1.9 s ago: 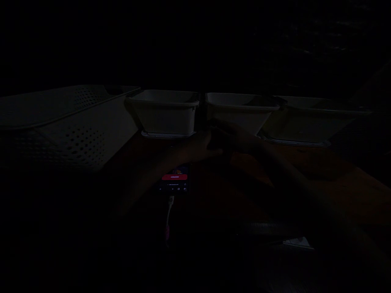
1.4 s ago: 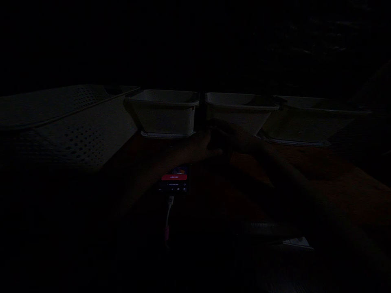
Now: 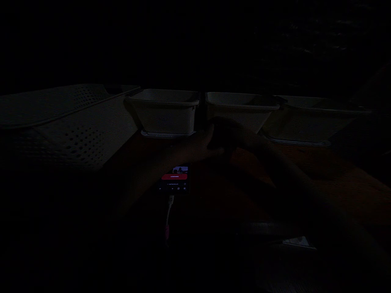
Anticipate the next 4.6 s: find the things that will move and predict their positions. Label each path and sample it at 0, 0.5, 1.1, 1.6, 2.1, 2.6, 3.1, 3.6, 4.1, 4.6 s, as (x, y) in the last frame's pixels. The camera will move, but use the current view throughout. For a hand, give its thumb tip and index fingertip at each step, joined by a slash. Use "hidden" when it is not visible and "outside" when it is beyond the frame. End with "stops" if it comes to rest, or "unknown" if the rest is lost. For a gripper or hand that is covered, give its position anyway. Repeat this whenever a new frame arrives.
left hand: (222, 151)/(217, 126) (223, 150)/(220, 134) (224, 150)/(222, 127) (223, 147)/(214, 125) (218, 130)/(219, 126) (210, 126)/(214, 126) stops
right hand: (216, 131)/(206, 126) (217, 133)/(218, 130) (217, 132)/(217, 132) (220, 128)/(220, 125) (219, 130)/(219, 129) (216, 126)/(218, 123) (215, 125)/(217, 127) stops

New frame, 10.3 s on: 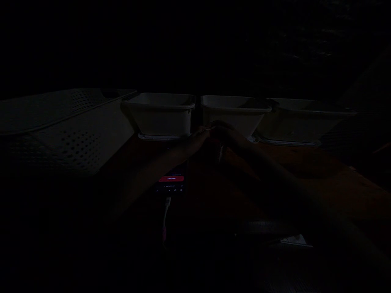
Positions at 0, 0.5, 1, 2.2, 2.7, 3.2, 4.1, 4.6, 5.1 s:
small red carton: (213, 147) (213, 147) (213, 147) (220, 145) (217, 147) (215, 146) (215, 139) (215, 144) (214, 144)
left hand: (211, 133)/(213, 132) (210, 132)/(212, 133) (210, 132)/(212, 132) (221, 144)/(224, 129) (219, 156)/(219, 133) (217, 159)/(218, 134) (221, 156)/(216, 121) (215, 164)/(217, 130) (215, 163)/(216, 129)
right hand: (212, 128)/(211, 128) (213, 128)/(211, 128) (212, 129)/(211, 128) (221, 142)/(210, 138) (221, 153)/(214, 131) (218, 158)/(214, 137) (218, 144)/(217, 126) (214, 161)/(213, 135) (214, 160)/(213, 134)

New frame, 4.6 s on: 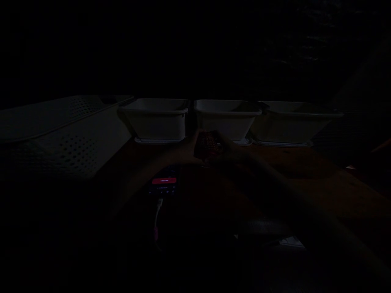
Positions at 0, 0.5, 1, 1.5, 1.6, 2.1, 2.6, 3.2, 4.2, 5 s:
left hand: (208, 166)/(210, 133) (208, 165)/(209, 133) (207, 163)/(208, 129) (209, 161)/(209, 131) (210, 158)/(210, 132) (213, 163)/(215, 126) (216, 161)/(214, 134) (212, 159)/(212, 136) (213, 156)/(212, 138) (213, 154)/(211, 139)
right hand: (207, 163)/(206, 138) (206, 162)/(207, 137) (206, 161)/(206, 133) (206, 154)/(206, 134) (207, 150)/(206, 134) (213, 131)/(207, 140) (211, 140)/(203, 130) (216, 152)/(204, 130) (207, 148)/(203, 134) (207, 147)/(203, 133)

